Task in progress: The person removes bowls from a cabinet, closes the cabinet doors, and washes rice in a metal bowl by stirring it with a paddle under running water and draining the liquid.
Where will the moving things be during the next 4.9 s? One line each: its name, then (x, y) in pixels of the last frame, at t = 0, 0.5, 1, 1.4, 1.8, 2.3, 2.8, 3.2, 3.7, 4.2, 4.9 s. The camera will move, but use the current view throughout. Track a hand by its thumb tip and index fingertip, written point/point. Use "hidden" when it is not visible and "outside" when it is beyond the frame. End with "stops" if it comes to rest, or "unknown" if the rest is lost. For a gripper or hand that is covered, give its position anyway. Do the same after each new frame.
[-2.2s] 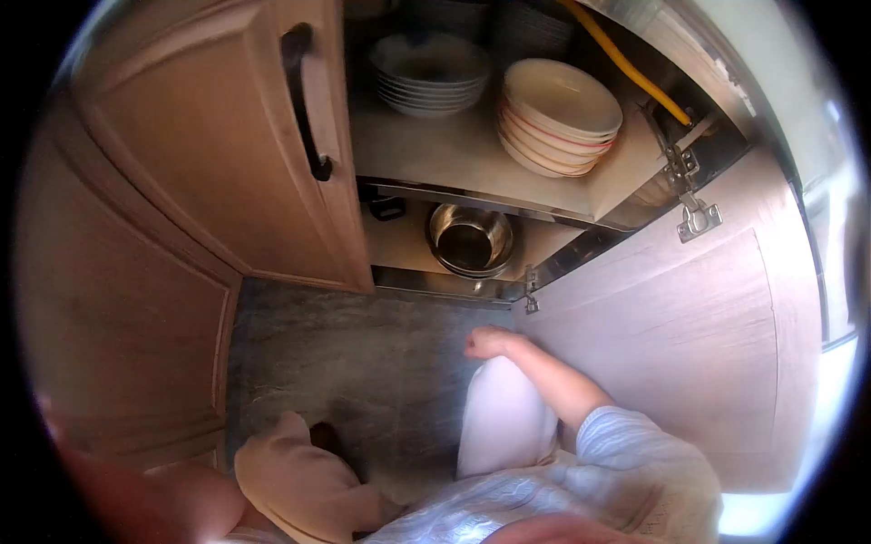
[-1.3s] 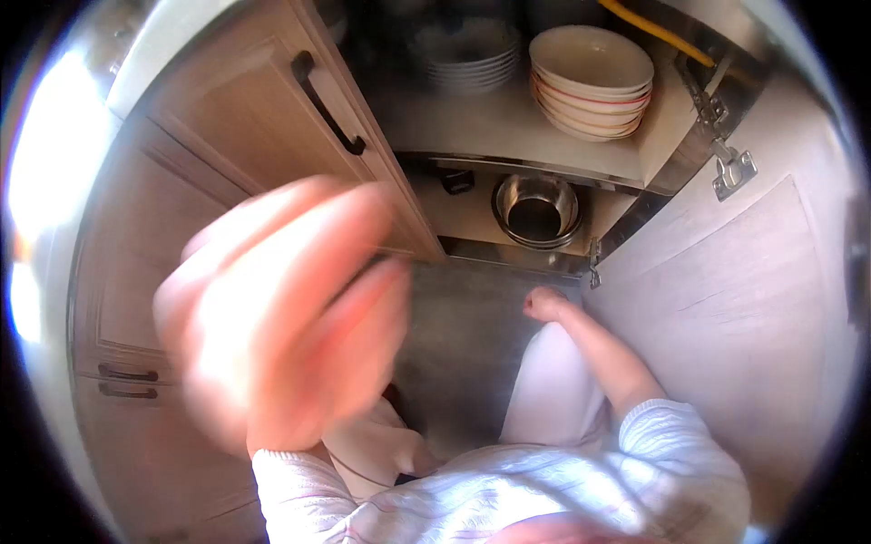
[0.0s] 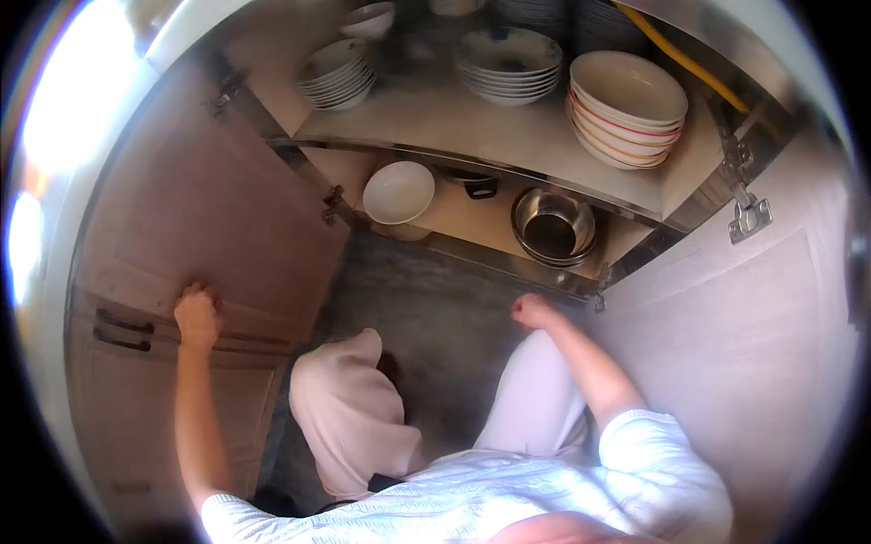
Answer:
wooden cabinet door with black handle: (218, 231) (188, 227) stops
stack of blue floral bowls: (508, 65) (508, 65) (508, 65) (508, 65) (502, 70) (504, 77) (448, 128) (413, 168) (293, 157) hidden outside
left hand: (211, 303)/(210, 302) (451, 244)/(452, 234) (455, 259)/(455, 252) (457, 268)/(457, 260) (439, 271)/(442, 265) (435, 251)/(436, 237) (380, 162)/(400, 146) (346, 178)/(377, 179) (203, 211)/(229, 192) unknown
right hand: (513, 315)/(514, 316) (544, 240)/(540, 240) (651, 120)/(677, 101) (562, 100)/(578, 93) (521, 61)/(518, 92) (523, 89)/(516, 98) (491, 152)/(482, 155) (458, 191)/(452, 194) (370, 159)/(363, 175) unknown

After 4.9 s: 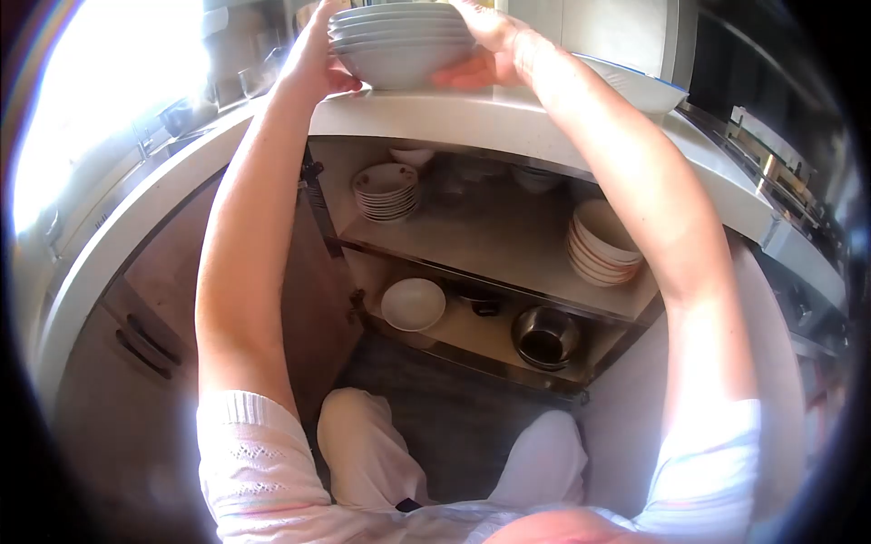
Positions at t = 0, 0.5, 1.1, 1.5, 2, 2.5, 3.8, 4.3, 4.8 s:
stack of red-rimmed bowls: (603, 243) (603, 243) (590, 230) (544, 223) (500, 215) (506, 217) stops
white plate with red flower: hidden hidden hidden hidden hidden hidden hidden (580, 163) (573, 234)
left hand: (335, 2)/(363, 39) (421, 269)/(427, 265) (471, 322)/(473, 322) (460, 313)/(464, 310) (448, 244)/(450, 239) (446, 244)/(447, 237) (451, 240)/(451, 235) stops
right hand: outside/(428, 30) (602, 271)/(617, 275) (612, 240)/(616, 243) (569, 231)/(571, 231) (536, 217)/(536, 221) (619, 169)/(619, 165) (636, 147)/(639, 145) (628, 180)/(623, 177) (609, 243)/(608, 245)

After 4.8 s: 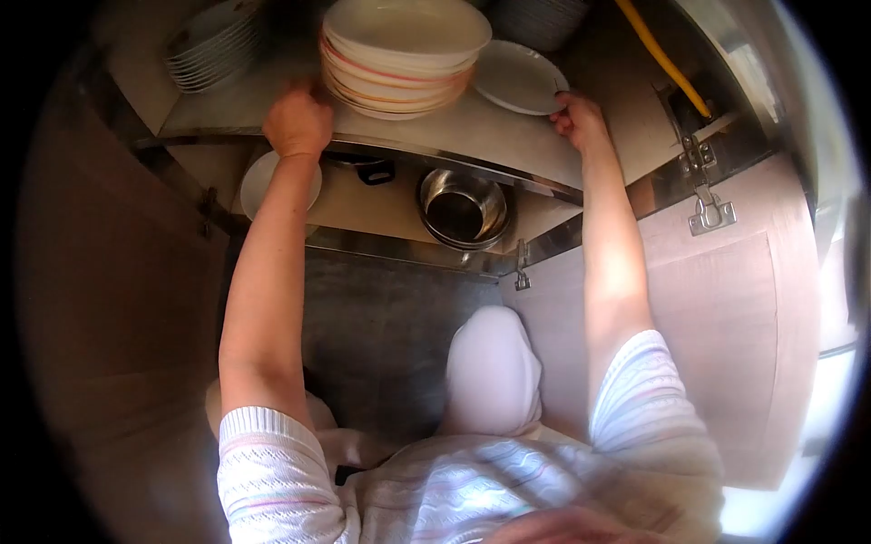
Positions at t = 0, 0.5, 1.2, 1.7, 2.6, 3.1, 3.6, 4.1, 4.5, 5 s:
white plate with red flower: (520, 78) (503, 94) stops
white plates with red flowers: hidden hidden hidden outside (520, 39) (514, 68) (507, 84) stops
white plates with red flowers: hidden hidden hidden hidden hidden hidden hidden hidden outside (558, 3)
right hand: (557, 95)/(554, 97) (562, 59)/(570, 63) outside outside (538, 62)/(549, 47) (522, 107)/(526, 94) outside outside outside (558, 13)/(578, 8)

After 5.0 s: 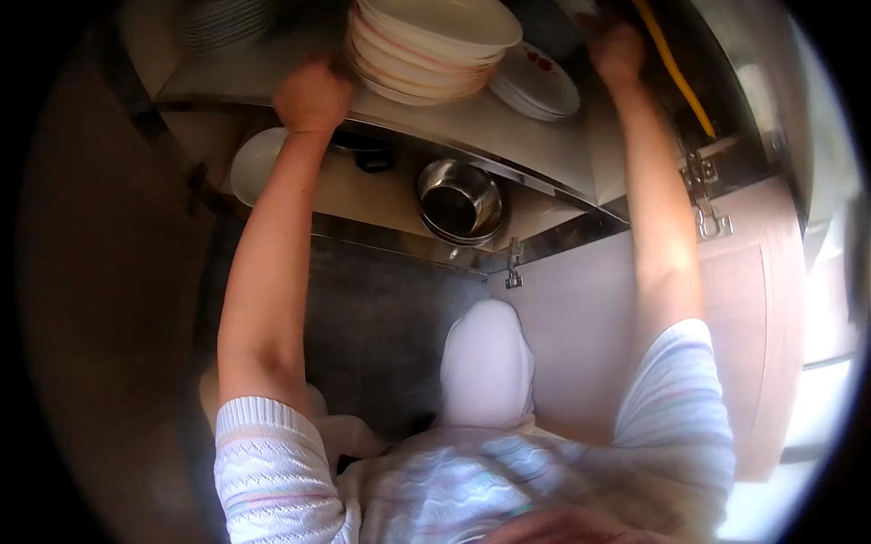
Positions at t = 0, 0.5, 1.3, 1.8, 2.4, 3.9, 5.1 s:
white plates with red flowers: (577, 11) (539, 63) (541, 78) stops
white plates with red flowers: hidden hidden hidden hidden (556, 2) (546, 61) (546, 61)
right hand: (579, 21)/(597, 19) (547, 94)/(556, 79) (568, 13)/(569, 5) (575, 12)/(578, 7) (572, 10)/(586, 14) (569, 16)/(566, 9) (592, 70)/(610, 73)

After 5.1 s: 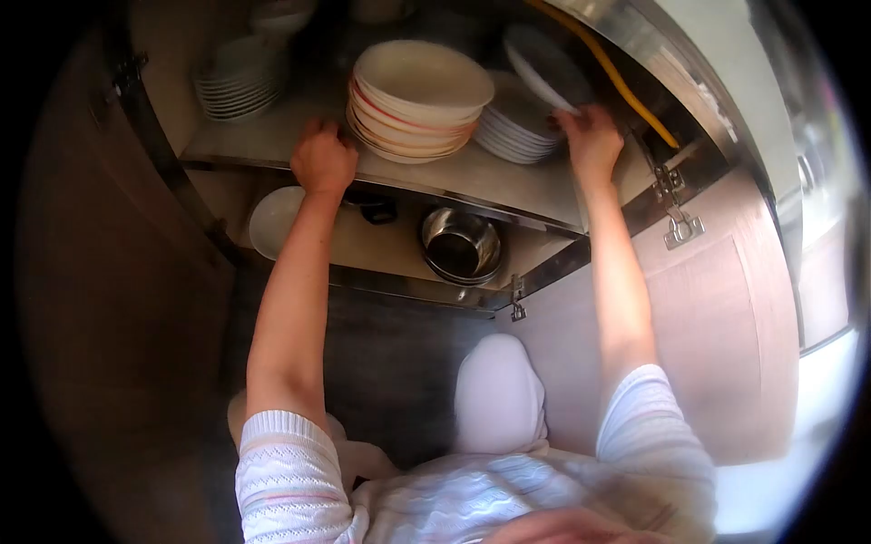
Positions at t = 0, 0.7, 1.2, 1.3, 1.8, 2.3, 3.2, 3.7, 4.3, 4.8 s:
white plate with red flower: (513, 148) (513, 148) (513, 148) (513, 148) (503, 147) (498, 143) (496, 140) (500, 138) (520, 112) (510, 72)
white plates with red flowers: (514, 137) (514, 137) (514, 137) (514, 137) (506, 136) (501, 132) (499, 130) (504, 128) (526, 102) (514, 63)
white plates with red flowers: (516, 125) (516, 125) (516, 125) (516, 125) (510, 126) (504, 121) (501, 119) (509, 116) (532, 92) (517, 55)
white plates with red flowers: (517, 105) (517, 105) (517, 105) (517, 105) (513, 108) (506, 104) (497, 101) (507, 98) (533, 82) (517, 49)
white plate with blue rim: (547, 71) (372, 223) hidden hidden hidden hidden hidden hidden hidden hidden
left hand: (339, 133)/(335, 127) (282, 275)/(283, 231) unknown
right hand: (558, 112)/(574, 111) (529, 256)/(555, 211) (573, 148)/(556, 151) (574, 144)/(552, 149) (565, 123)/(531, 143) (539, 121)/(516, 139) (529, 120)/(523, 125) (534, 132)/(531, 132) (548, 118)/(540, 114) (548, 58)/(542, 54)

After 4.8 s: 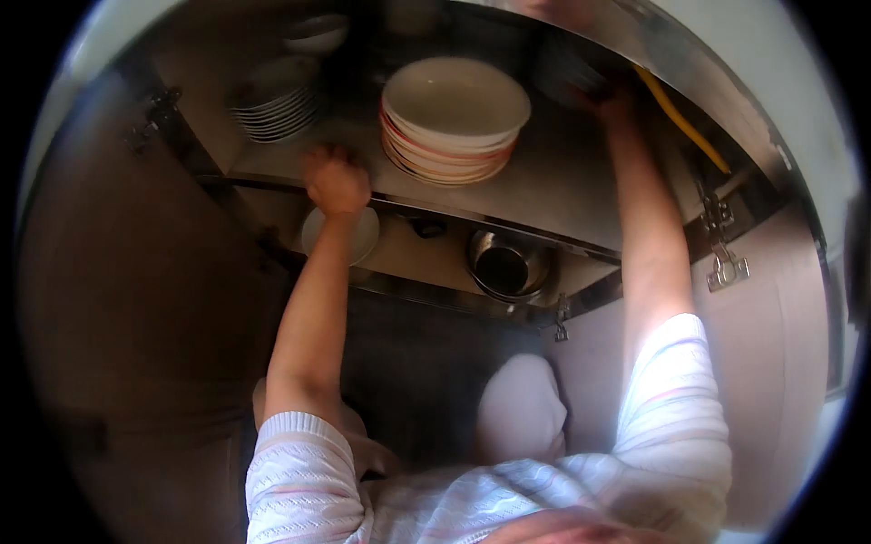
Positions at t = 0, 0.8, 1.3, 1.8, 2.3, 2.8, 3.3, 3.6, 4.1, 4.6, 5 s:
stack of red-rimmed bowls: (452, 121) (452, 121) (452, 121) (452, 121) (500, 125) (571, 128) (591, 137) (602, 139) stops
left hand: (349, 158)/(346, 151) (350, 159)/(348, 154) (349, 158)/(351, 155) (357, 143)/(349, 149) (436, 124)/(442, 130) (515, 122)/(520, 133) (531, 121)/(541, 123) (551, 133)/(555, 127) (366, 101)/(368, 78) unknown
right hand: (601, 70)/(599, 65) outside unknown

